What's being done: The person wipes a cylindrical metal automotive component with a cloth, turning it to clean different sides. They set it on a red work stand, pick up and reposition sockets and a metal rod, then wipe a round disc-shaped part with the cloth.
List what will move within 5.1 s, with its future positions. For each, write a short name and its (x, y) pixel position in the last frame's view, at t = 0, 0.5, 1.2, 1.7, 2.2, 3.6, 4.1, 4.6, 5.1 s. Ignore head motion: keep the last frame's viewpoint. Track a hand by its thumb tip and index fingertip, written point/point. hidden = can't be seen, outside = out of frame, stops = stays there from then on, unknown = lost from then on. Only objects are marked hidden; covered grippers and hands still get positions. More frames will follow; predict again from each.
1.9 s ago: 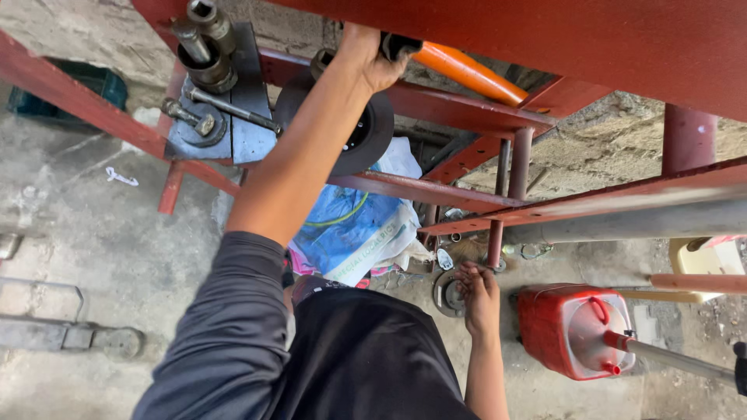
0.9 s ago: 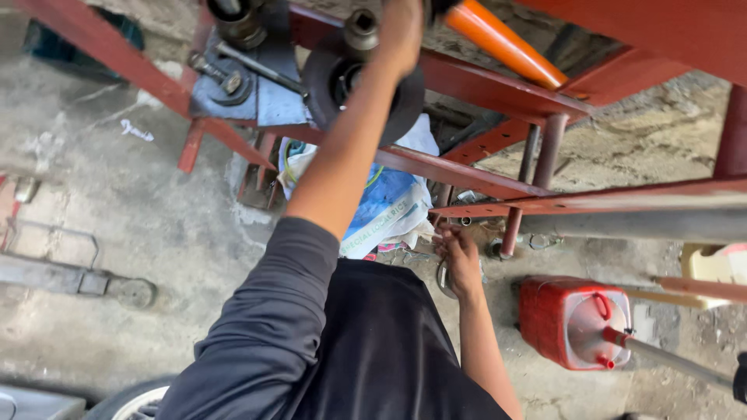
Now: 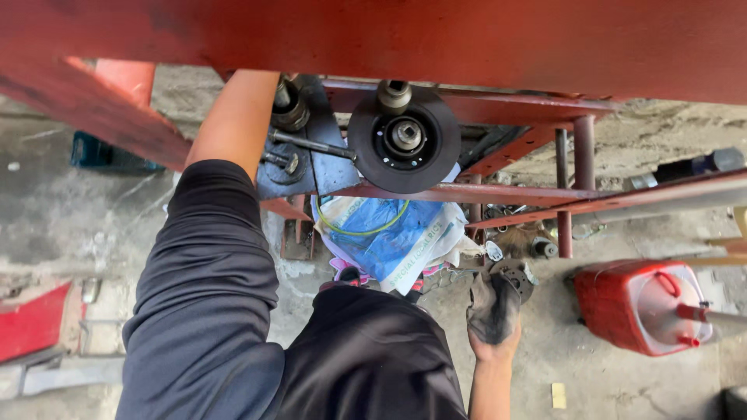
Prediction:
dark grey-brown cloth: (494, 307) (488, 318) (483, 199) (412, 233) (517, 186) (555, 216) (510, 188) (498, 188) (484, 203)
large steel impact socket: hidden hidden (351, 194) (421, 206) (439, 231) (436, 210) (469, 219) (478, 227) (462, 226)
left hand: (305, 44)/(290, 31) (346, 60)/(340, 36) (313, 175)/(341, 155) (372, 199)/(390, 188) (398, 225)/(426, 193) (412, 195)/(448, 168) (427, 202)/(474, 195) (436, 209)/(487, 218) (440, 215)/(454, 218)
right hand: (511, 292)/(503, 277) (510, 311)/(499, 294) (511, 200)/(494, 187) (432, 242)/(431, 223) (520, 216)/(508, 187) (587, 205)/(575, 180) (525, 204)/(517, 160) (507, 244)/(494, 198) (488, 216)/(482, 199)

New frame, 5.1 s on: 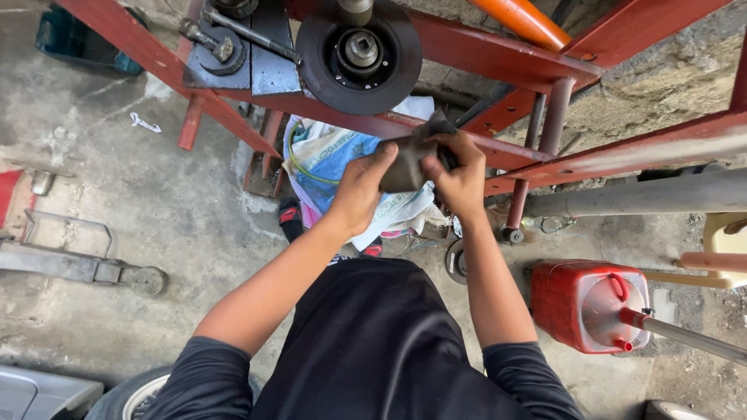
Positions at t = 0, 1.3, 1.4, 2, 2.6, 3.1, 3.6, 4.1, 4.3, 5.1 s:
dark grey-brown cloth: (430, 142) (385, 126) (381, 130) (401, 162) (389, 150) (430, 150) (380, 235) (405, 198) (452, 148) (401, 197)
large steel impact socket: (404, 165) (355, 157) (348, 153) (367, 177) (357, 158) (344, 158) (359, 169) (381, 184) (406, 150) (432, 189)
left hand: (383, 148)/(400, 158) (352, 143)/(354, 157) (347, 142)/(351, 155) (343, 147)/(367, 153) (349, 147)/(347, 164) (324, 131)/(325, 161) (377, 173)/(405, 177) (365, 148)/(378, 166) (403, 148)/(403, 165) (394, 228)/(402, 169)
right hand: (428, 155)/(431, 141) (386, 121)/(391, 109) (376, 132)/(382, 117) (397, 160)/(402, 143) (396, 157)/(394, 142) (461, 143)/(455, 121) (395, 272)/(373, 211) (387, 215)/(405, 195) (446, 158)/(437, 135) (437, 155)/(413, 151)

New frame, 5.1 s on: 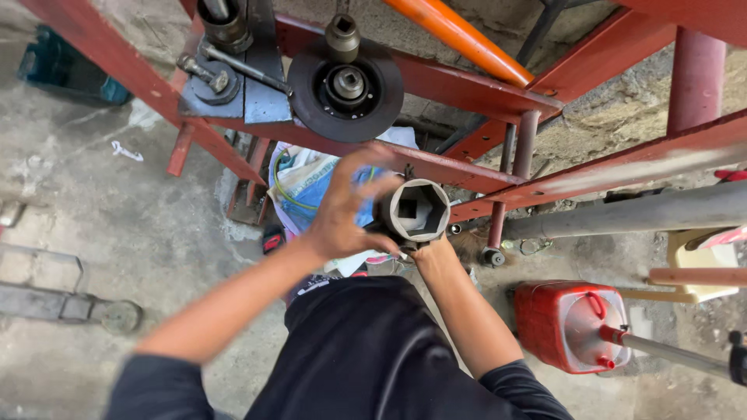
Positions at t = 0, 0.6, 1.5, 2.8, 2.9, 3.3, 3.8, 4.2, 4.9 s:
dark grey-brown cloth: (388, 219) (381, 171) (350, 180) (305, 177) (313, 195) (303, 157) (303, 210) (249, 173) (292, 193)
large steel impact socket: (417, 211) (378, 204) (433, 179) (350, 202) (365, 217) (323, 185) (311, 190) (338, 191) (287, 220)
left hand: (385, 246)/(391, 190) (348, 181)/(377, 176) (310, 166)/(343, 159) (302, 214)/(302, 203) (311, 245)/(300, 219) (294, 190)/(301, 198) (267, 170)/(297, 180) (255, 198)/(254, 188) (277, 174)/(310, 190)
right hand: (421, 180)/(398, 176) (406, 177)/(413, 157) (427, 207)/(423, 162) (378, 191)/(331, 202) (371, 197)/(335, 210) (346, 191)/(350, 171) (329, 188)/(340, 172) (364, 185)/(365, 176) (287, 255)/(297, 203)

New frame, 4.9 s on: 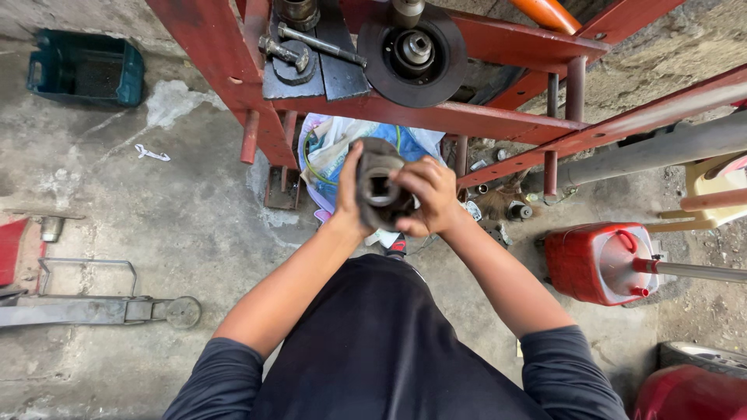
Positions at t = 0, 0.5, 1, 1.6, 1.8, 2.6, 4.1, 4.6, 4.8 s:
dark grey-brown cloth: (376, 163) (382, 231) (368, 219) (347, 168) (389, 194) (351, 181) (366, 178) (385, 192) (355, 139)
large steel impact socket: (382, 188) (383, 200) (369, 181) (405, 176) (419, 180) (390, 185) (400, 180) (413, 195) (421, 175)
left hand: (362, 147)/(390, 159) (357, 156)/(385, 165) (326, 157)/(379, 160) (312, 155)/(348, 150) (375, 202)/(386, 136) (327, 134)/(356, 149) (355, 148)/(375, 151) (382, 179)/(404, 148) (328, 121)/(372, 103)
right hand: (392, 219)/(399, 169) (418, 211)/(416, 155) (413, 199)/(443, 172) (415, 186)/(432, 169) (402, 193)/(425, 159) (393, 208)/(417, 162) (402, 192)/(402, 159) (441, 168)/(399, 166) (455, 164)/(411, 153)

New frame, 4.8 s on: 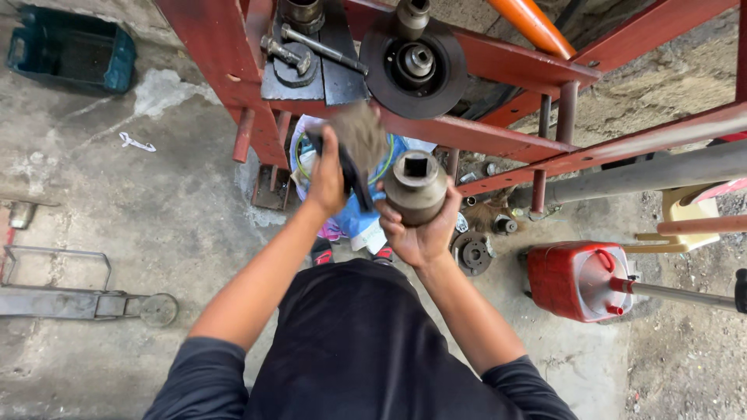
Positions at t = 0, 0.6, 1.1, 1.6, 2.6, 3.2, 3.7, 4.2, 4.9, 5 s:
dark grey-brown cloth: (353, 146) (360, 221) (340, 264) (342, 217) (269, 264) (290, 373) (281, 339) (291, 350) (254, 294) (258, 264)
large steel impact socket: (416, 187) (360, 166) (363, 225) (397, 167) (391, 116) (385, 43) (382, 41) (381, 45) (385, 37) (385, 37)
left hand: (327, 126)/(371, 112) (307, 138)/(373, 139) (344, 194)/(367, 208) (371, 231)/(364, 186) (239, 231)/(257, 229) (252, 356)/(267, 361) (249, 322)/(256, 320) (263, 331)/(271, 330) (227, 302)/(241, 277) (227, 273)/(244, 248)
right hand: (450, 178)/(407, 164) (427, 197)/(441, 147) (364, 197)/(352, 200) (424, 159)/(398, 155) (389, 120)/(407, 97) (368, 38)/(383, 10) (364, 30)/(386, 9) (361, 39)/(374, 2) (301, 45)/(303, 60) (314, 55)/(312, 74)

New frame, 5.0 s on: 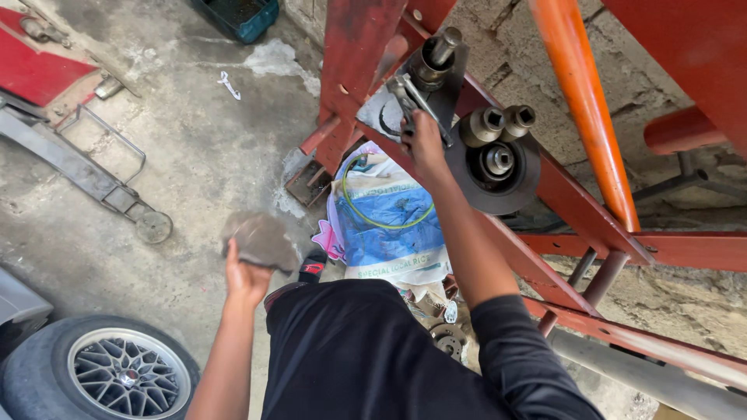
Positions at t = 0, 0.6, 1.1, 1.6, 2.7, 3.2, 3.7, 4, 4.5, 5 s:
dark grey-brown cloth: (259, 241) (362, 175) (362, 196) (353, 186) (340, 191) (366, 233) (383, 220) (403, 245) (395, 242) (390, 240)
short thick steel bolt: (403, 99) (373, 221) (366, 225) (359, 230) hidden hidden hidden hidden hidden hidden
left hand: (229, 234)/(257, 221) (361, 172)/(367, 169) (363, 179)/(370, 190) (368, 180)/(360, 177) (327, 147)/(348, 168) (369, 179)/(387, 197) (389, 205)/(382, 197) (393, 229)/(390, 220) (377, 222)/(369, 239) (403, 194)/(381, 205)
right hand: (414, 105)/(403, 117) (367, 214)/(384, 191) (369, 227)/(368, 224) (354, 228)/(364, 233) (371, 271)/(376, 245) (351, 268)/(380, 208) (431, 215)/(415, 227) (438, 228)/(421, 229) (341, 265)/(347, 269) (434, 215)/(418, 227)

